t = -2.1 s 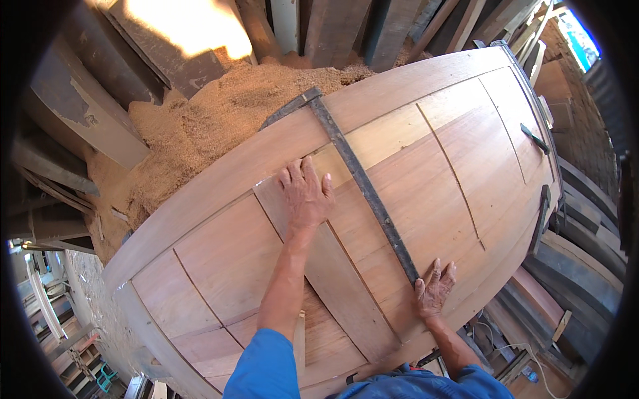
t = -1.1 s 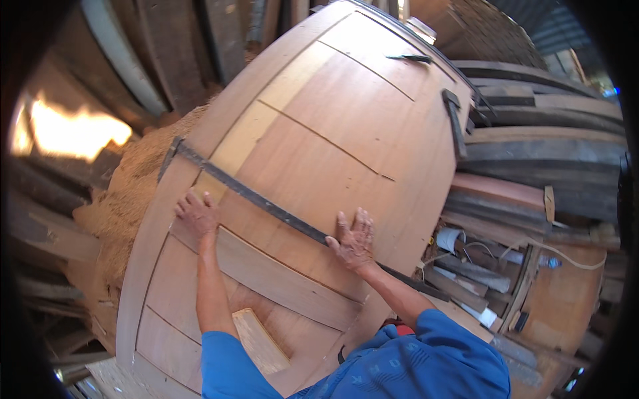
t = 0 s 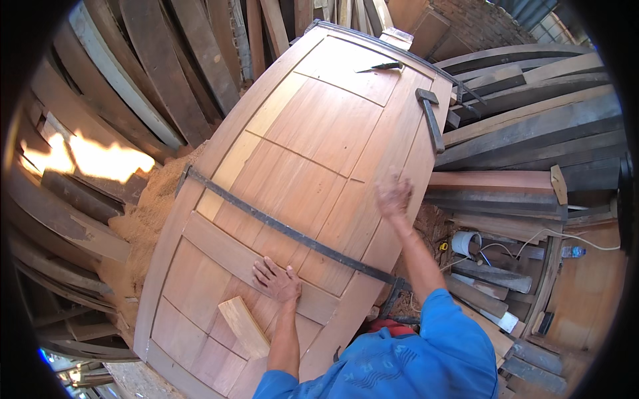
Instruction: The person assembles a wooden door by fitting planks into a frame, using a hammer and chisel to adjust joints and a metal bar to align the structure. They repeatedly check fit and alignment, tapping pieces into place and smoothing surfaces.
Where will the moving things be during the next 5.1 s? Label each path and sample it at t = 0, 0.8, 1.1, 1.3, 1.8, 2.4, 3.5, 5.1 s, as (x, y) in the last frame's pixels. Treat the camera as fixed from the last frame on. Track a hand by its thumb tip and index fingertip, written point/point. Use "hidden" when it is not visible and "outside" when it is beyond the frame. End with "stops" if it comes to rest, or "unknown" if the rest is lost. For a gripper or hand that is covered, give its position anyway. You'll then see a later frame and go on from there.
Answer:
black-headed hammer: (430, 117) (425, 115) (390, 133) (322, 156) stops
left hand: (289, 269)/(267, 258) (286, 274)/(268, 258) (294, 266)/(275, 252) (293, 266)/(278, 256) outside outside (218, 395)/(227, 389) (206, 377)/(193, 370)
right hand: (377, 186)/(394, 170) (418, 141)/(423, 145) (377, 157)/(384, 165) (331, 194)/(334, 194) (309, 341)/(301, 319) (308, 346)/(296, 322) (300, 390)/(317, 380) (304, 396)/(318, 396)

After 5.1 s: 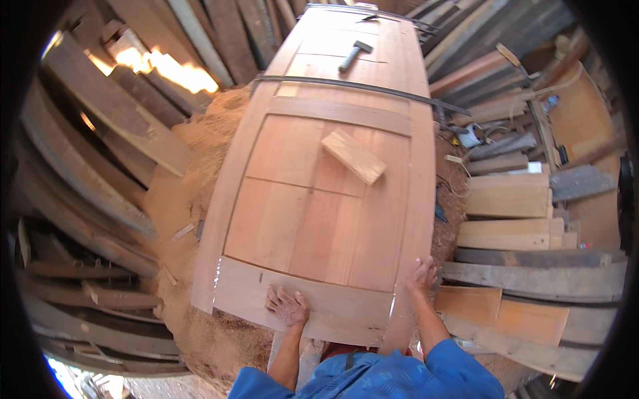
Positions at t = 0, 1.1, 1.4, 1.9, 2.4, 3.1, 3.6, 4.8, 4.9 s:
left hand: (299, 295)/(280, 287) (295, 280)/(277, 270) (295, 280)/(277, 270) (295, 281)/(278, 271) (294, 281)/(276, 271) (286, 282)/(269, 271) (279, 278)/(263, 268) (307, 269)/(285, 260) (351, 271)/(333, 259)
right hand: (418, 261)/(430, 259) (433, 261)/(444, 259) (435, 262)/(447, 259) (435, 262)/(446, 260) (434, 264)/(445, 262) (423, 266)/(435, 264) (415, 263)/(429, 261) (411, 255)/(422, 255) (410, 255)/(421, 255)

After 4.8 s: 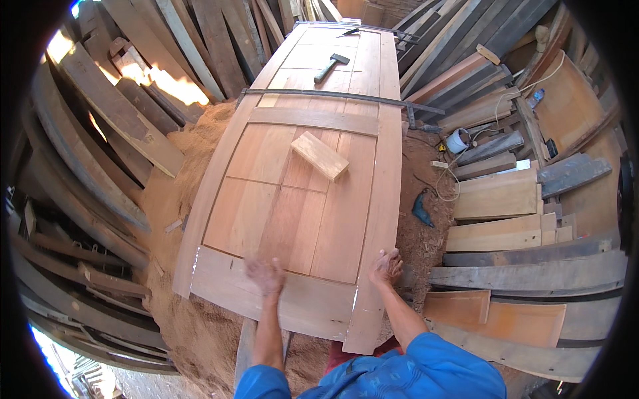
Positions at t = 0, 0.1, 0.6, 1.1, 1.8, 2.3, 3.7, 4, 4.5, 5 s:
dark-handled chisel: (349, 32) (349, 32) (349, 32) (349, 32) (349, 32) (349, 32) hidden (378, 59) (400, 89) (398, 94)
left hand: (279, 261)/(259, 251) (321, 265)/(303, 252) (374, 265)/(356, 258) (372, 268)/(355, 261) (379, 275)/(360, 270) (368, 106)/(355, 94) (359, 94)/(348, 87) (359, 93)/(347, 86) (370, 127)/(353, 119) (384, 134)/(360, 123)
right hand: (384, 253)/(396, 253) (383, 253)/(396, 253) (412, 254)/(412, 249) (425, 237)/(422, 236) (439, 155)/(435, 152) (400, 76)/(398, 75) (363, 47)/(363, 47) (389, 68)/(392, 69) (420, 101)/(416, 104) (419, 104)/(410, 107)

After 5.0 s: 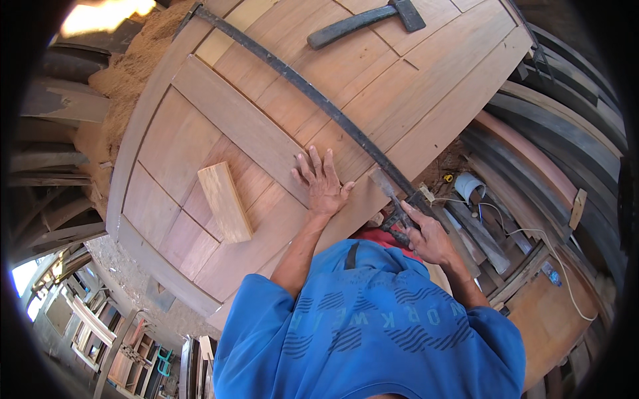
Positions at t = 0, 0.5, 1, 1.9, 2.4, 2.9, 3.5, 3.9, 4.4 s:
dark-handled chisel: (395, 200) (393, 192) (392, 190) (393, 191) (390, 189) (390, 188) (390, 188) (392, 190) (400, 193)
right hand: (411, 232)/(406, 205) (410, 213)/(404, 190) (410, 210)/(403, 186) (412, 212)/(403, 186) (406, 212)/(401, 194) (408, 215)/(401, 192) (409, 215)/(402, 193) (412, 215)/(402, 190) (424, 213)/(413, 189)

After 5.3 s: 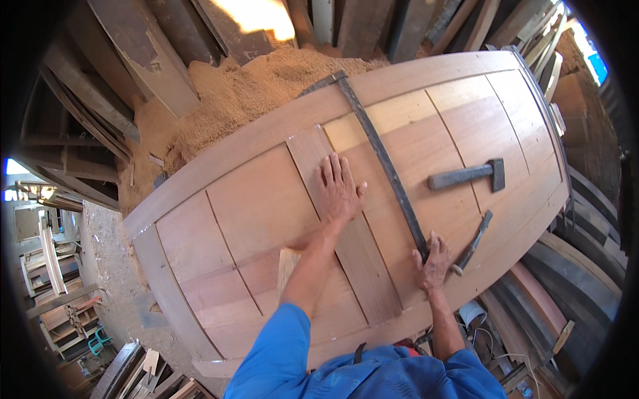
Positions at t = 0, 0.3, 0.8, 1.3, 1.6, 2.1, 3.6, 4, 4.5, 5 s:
left hand: (363, 185)/(342, 158) (369, 189)/(345, 163) (368, 164)/(349, 138) (365, 150)/(347, 126) (383, 181)/(371, 155) (369, 190)/(354, 166) (410, 278)/(398, 257) (406, 278)/(394, 256) (427, 286)/(416, 273) (412, 278)/(388, 282)
right hand: (420, 251)/(436, 233) (421, 254)/(434, 236) (421, 255)/(434, 239) (417, 257)/(431, 236) (417, 256)/(429, 235) (410, 242)/(425, 228) (437, 296)/(459, 274) (469, 277)/(474, 266) (479, 267)/(495, 243) (470, 272)/(487, 248)

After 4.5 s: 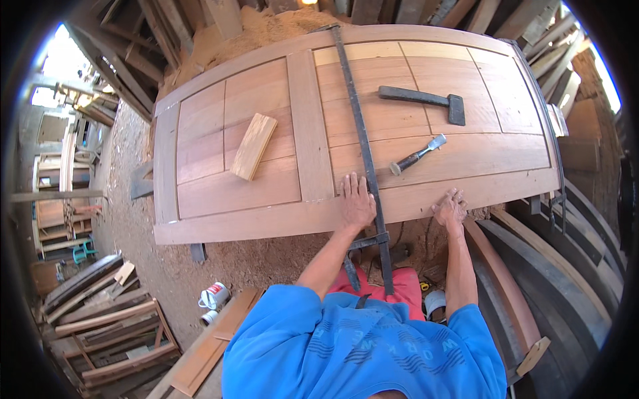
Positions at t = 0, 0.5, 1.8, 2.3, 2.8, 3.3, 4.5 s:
left hand: (370, 197)/(360, 177) (354, 180)/(331, 176) (336, 187)/(316, 183) (419, 206)/(390, 212) (417, 210)/(397, 223) (426, 207)/(406, 220) (457, 196)/(441, 181)
right hand: (434, 208)/(456, 189) (424, 210)/(446, 190) (500, 161)/(511, 155) (505, 149)/(514, 138) (506, 151)/(513, 140) (505, 151)/(514, 139) (483, 128)/(481, 116)

